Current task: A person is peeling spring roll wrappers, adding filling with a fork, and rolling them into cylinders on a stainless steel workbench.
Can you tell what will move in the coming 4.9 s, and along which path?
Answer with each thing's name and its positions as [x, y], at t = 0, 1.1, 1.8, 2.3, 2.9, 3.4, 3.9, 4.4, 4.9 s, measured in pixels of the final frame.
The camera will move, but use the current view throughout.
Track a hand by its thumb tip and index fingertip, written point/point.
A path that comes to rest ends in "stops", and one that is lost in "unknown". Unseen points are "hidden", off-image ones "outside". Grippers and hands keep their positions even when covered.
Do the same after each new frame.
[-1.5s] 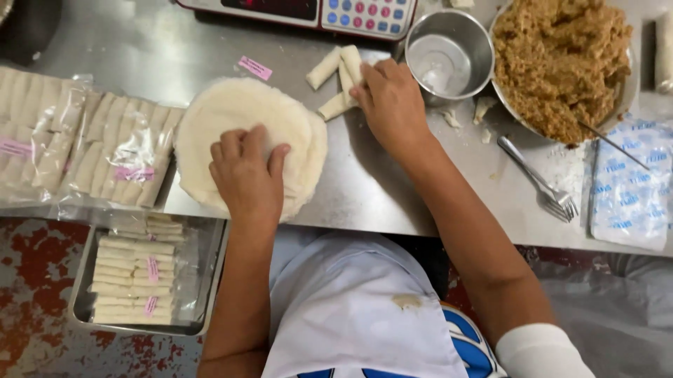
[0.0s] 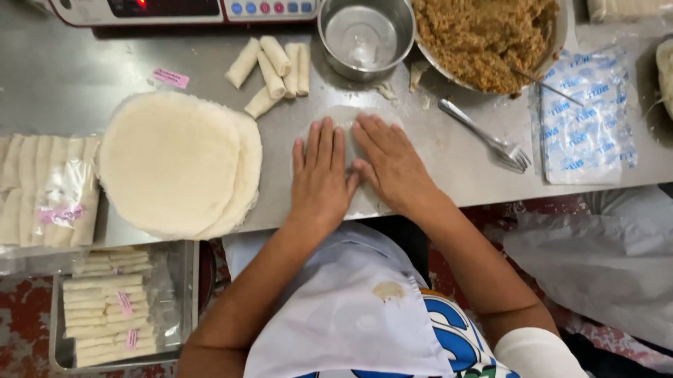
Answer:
metal fork: [547, 87] [547, 87] [553, 68] [525, 83] [486, 106] [404, 169] [563, 35] [532, 57] [532, 57]
dollop of brown filling: hidden hidden hidden hidden [444, 96] [346, 179] [346, 179] hidden hidden
left hand: [359, 170]/[341, 130] [329, 168]/[323, 135] [346, 190]/[353, 196] [330, 199]/[352, 191] [341, 197]/[346, 200] [338, 197]/[343, 202] [341, 187]/[348, 190] [344, 146]/[349, 131] [345, 163]/[354, 160]
right hand: [359, 155]/[359, 124] [367, 150]/[374, 118] [586, 79]/[571, 66] unknown

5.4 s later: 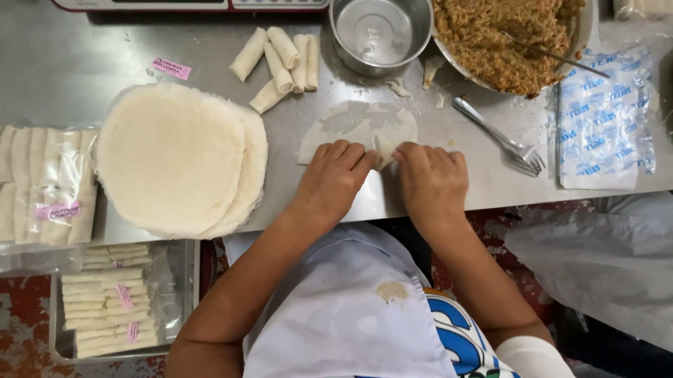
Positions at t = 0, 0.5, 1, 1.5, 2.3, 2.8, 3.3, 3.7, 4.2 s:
thin spring roll wrapper: [363, 139] [348, 139] [360, 138] [360, 134] [360, 139] [360, 131] [359, 133] [357, 132] [361, 121]
left hand: [367, 164]/[373, 159] [306, 161]/[308, 157] [370, 169]/[375, 152] [373, 174]/[372, 155] [346, 173]/[355, 149] [353, 161]/[360, 149] [345, 142]/[351, 139] [345, 125]/[349, 128] [347, 124]/[350, 119]
right hand: [397, 155]/[403, 153] [373, 162]/[373, 151] [383, 161]/[369, 136] [379, 135]/[370, 101] [374, 168]/[373, 143] [373, 149]/[375, 145] [365, 145]/[365, 135] [367, 135]/[364, 127] [369, 132]/[365, 117]

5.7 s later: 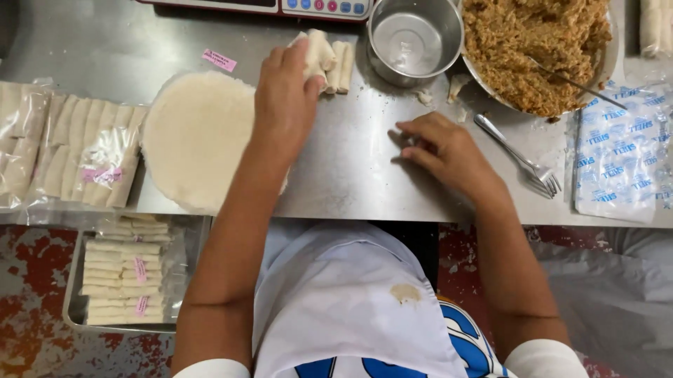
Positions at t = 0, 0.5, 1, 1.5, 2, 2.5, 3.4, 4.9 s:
thin torn spring roll wrapper: hidden hidden [217, 135] [210, 137] [217, 143] [225, 148] [502, 132] [347, 179]
left hand: [320, 82]/[313, 51] [253, 180]/[235, 154] [179, 192]/[177, 190] [202, 187]/[167, 169] [208, 185]/[169, 155] [188, 186]/[156, 144] [202, 167]/[153, 147] [318, 218]/[327, 158]
right hand: [408, 150]/[398, 128] [326, 178]/[320, 169] [230, 178]/[234, 171] [221, 191]/[216, 191] [248, 156]/[245, 167] [271, 130]/[265, 138] [469, 174]/[478, 151] [366, 152]/[382, 148]

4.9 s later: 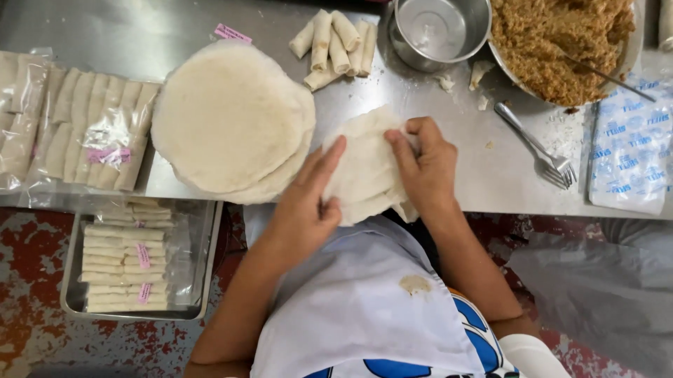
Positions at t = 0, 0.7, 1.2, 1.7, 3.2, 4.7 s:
thin torn spring roll wrapper: [366, 165] [350, 186] [354, 163] [370, 151] [367, 134] [367, 134]
round pale spring roll wrapper: hidden hidden hidden [272, 161] [255, 121] [488, 77]
left hand: [336, 204]/[349, 142] [334, 161]/[347, 153] [301, 155]/[304, 122] [224, 133]/[221, 111] [226, 149]/[209, 131] [171, 101]/[166, 110]
right hand: [384, 137]/[399, 134] [349, 146]/[353, 136] [410, 115]/[412, 114] [429, 109]/[431, 111] [290, 130]/[285, 130] [544, 36]/[533, 38]

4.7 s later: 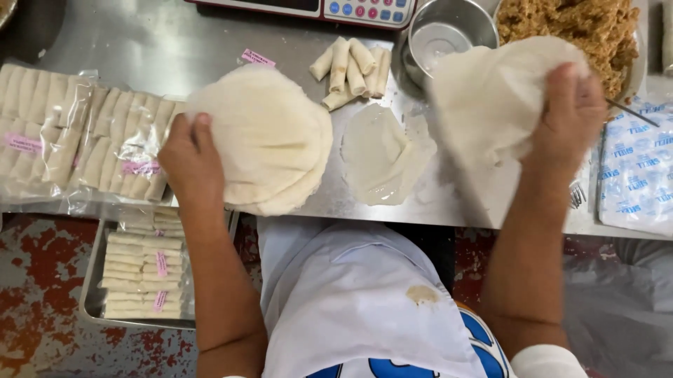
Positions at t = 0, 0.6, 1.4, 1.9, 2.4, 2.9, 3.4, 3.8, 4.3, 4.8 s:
metal fork: [629, 111] [629, 111] [629, 111] [629, 111] [629, 111] [629, 111] [629, 111] [600, 82] outside outside
thin torn spring roll wrapper: [385, 154] [411, 173] [442, 194] [410, 171] stops
round pale spring roll wrapper: [500, 100] [397, 167] [261, 128] stops
left hand: [204, 116]/[198, 124] [337, 149]/[322, 114] [425, 183]/[426, 194] [403, 174]/[408, 152] [396, 167]/[387, 135] [385, 161]/[398, 127] [437, 167]/[429, 124] [452, 160]/[456, 122] [445, 164]/[458, 120] [437, 183]/[454, 142]
right hand: [553, 64]/[543, 65] [461, 127]/[454, 125] [469, 196]/[475, 176] [447, 148]/[442, 135] [428, 73]/[442, 72] [402, 154]/[409, 120] [463, 162]/[469, 140] [628, 106]/[616, 102] outside outside

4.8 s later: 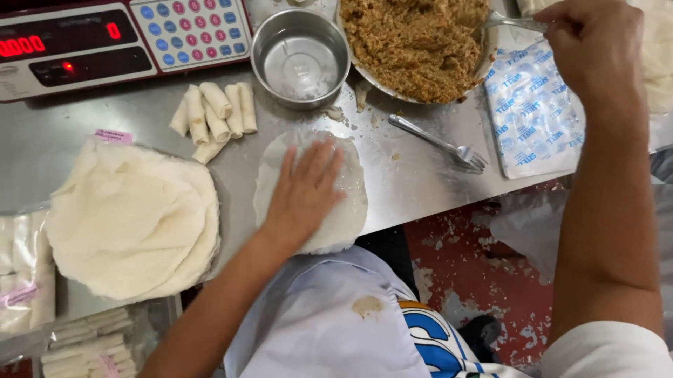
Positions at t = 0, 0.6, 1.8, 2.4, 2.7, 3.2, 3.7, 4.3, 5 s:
metal fork: [517, 22] [339, 212] [448, 88] stops
thin torn spring roll wrapper: [312, 193] [312, 193] [321, 170] [310, 172] [308, 164] [300, 166] [300, 170] [303, 161] [301, 166]
left hand: [344, 196]/[341, 154] [324, 251]/[325, 248] [304, 167]/[308, 161] [307, 206]/[313, 197] [313, 197]/[320, 189] [282, 205]/[283, 193] [273, 196]/[275, 184] [302, 201]/[307, 193] [310, 203]/[311, 191]
right hand: [552, 27]/[541, 19] [381, 207]/[363, 211] [402, 114]/[407, 107] [332, 200]/[331, 191] [341, 196]/[340, 187] [314, 195]/[305, 184] [317, 201]/[299, 198] [322, 201]/[305, 195] [298, 168]/[273, 140]

